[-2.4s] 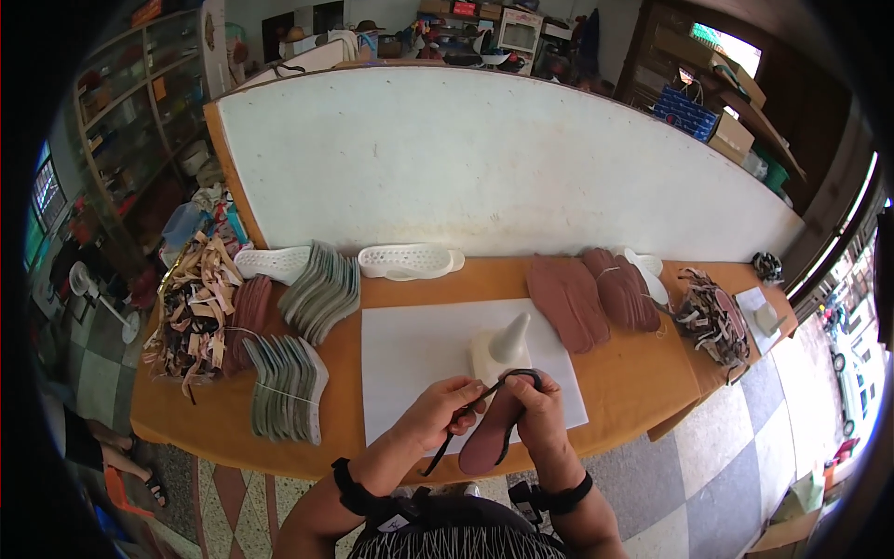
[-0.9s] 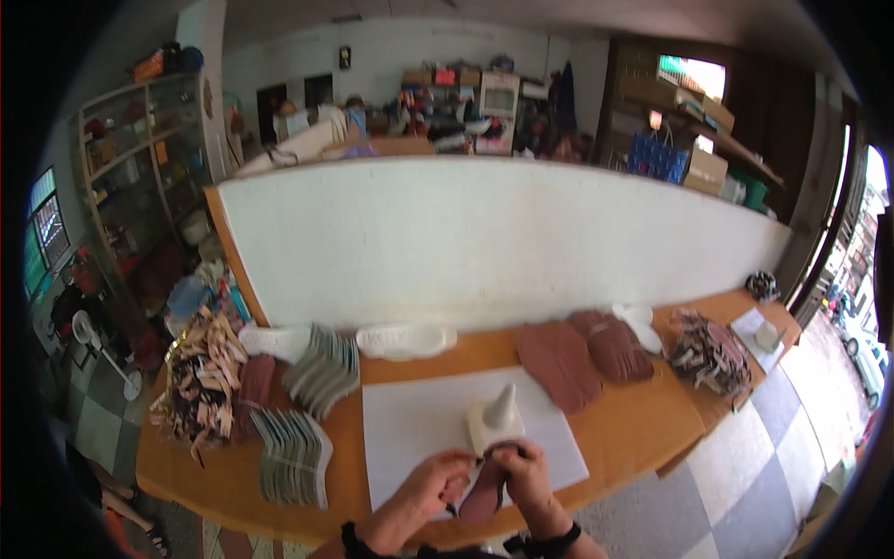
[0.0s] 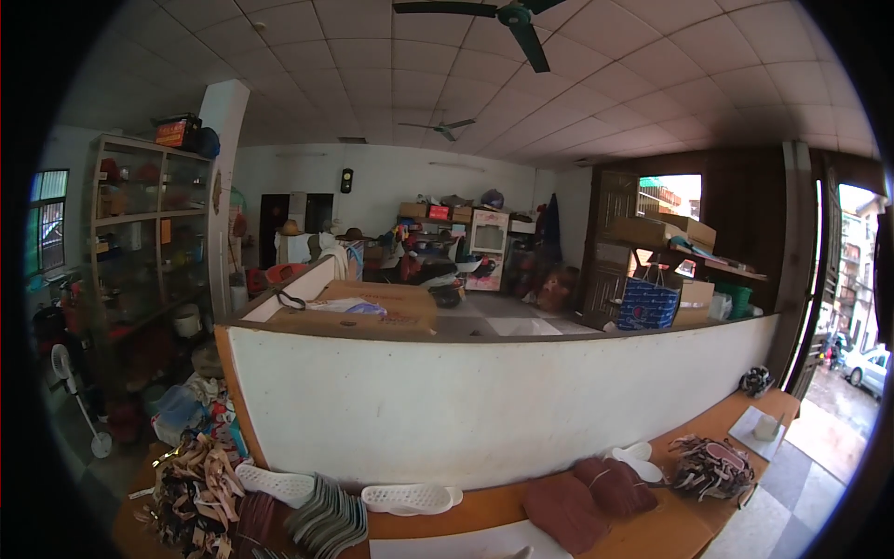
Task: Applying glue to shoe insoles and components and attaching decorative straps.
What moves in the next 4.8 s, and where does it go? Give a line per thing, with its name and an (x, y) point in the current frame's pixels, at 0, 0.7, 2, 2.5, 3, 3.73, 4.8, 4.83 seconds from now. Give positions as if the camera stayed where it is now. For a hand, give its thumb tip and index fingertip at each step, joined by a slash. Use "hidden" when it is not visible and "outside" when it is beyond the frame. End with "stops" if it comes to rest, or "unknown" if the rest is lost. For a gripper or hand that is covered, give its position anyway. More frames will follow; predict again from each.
maroon insole: hidden hidden outside outside outside outside (459, 556) (460, 558)
black trim strap: hidden hidden outside outside outside (444, 555) (449, 547) (449, 549)
left hand: (350, 458)/(349, 464) outside outside outside outside outside (428, 557)/(432, 556) (428, 558)/(432, 558)
right hand: outside outside outside outside outside (442, 556)/(441, 553) (455, 541)/(453, 538) (454, 543)/(453, 537)

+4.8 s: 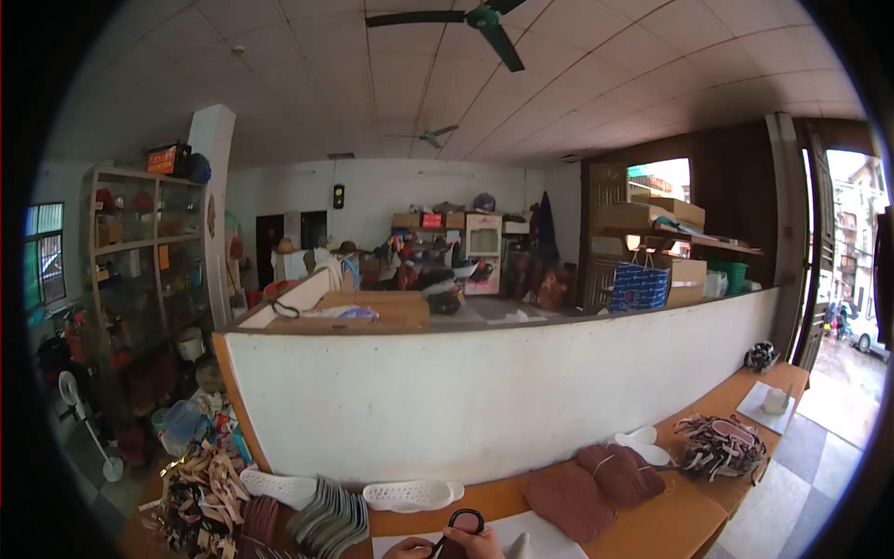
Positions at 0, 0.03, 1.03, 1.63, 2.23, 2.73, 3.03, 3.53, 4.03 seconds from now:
maroon insole: (455, 542) (455, 544) outside (468, 555) outside outside outside outside (455, 557)
black trim strap: (446, 534) (446, 536) (443, 553) (441, 556) outside outside outside outside (434, 555)
left hand: (425, 544)/(429, 544) (425, 546)/(429, 546) outside outside outside outside outside outside (426, 553)/(428, 558)
right hand: (450, 526)/(449, 524) (449, 528)/(449, 523) (452, 537)/(453, 531) (460, 537)/(457, 537) (447, 555)/(447, 548) (440, 553)/(437, 547) (429, 552)/(427, 548) (446, 558)/(448, 553) (440, 549)/(440, 545)

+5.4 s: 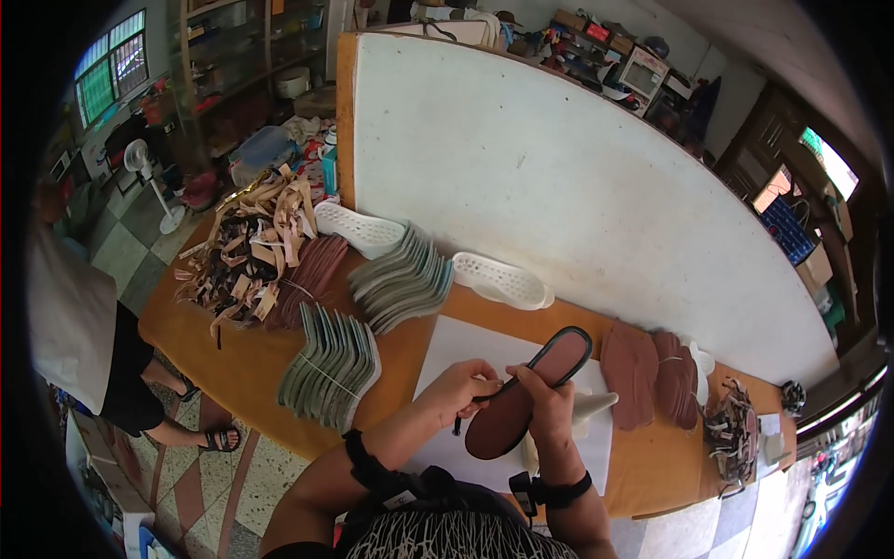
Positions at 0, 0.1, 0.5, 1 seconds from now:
maroon insole: (524, 395) (527, 396) (519, 384) (467, 365)
black trim strap: (500, 390) (504, 389) (494, 377) (448, 363)
left hand: (501, 381)/(497, 386) (502, 382)/(500, 387) (493, 378)/(494, 379) (444, 380)/(441, 376)
right hand: (524, 370)/(519, 371) (527, 371)/(522, 372) (521, 362)/(523, 360) (450, 347)/(453, 332)

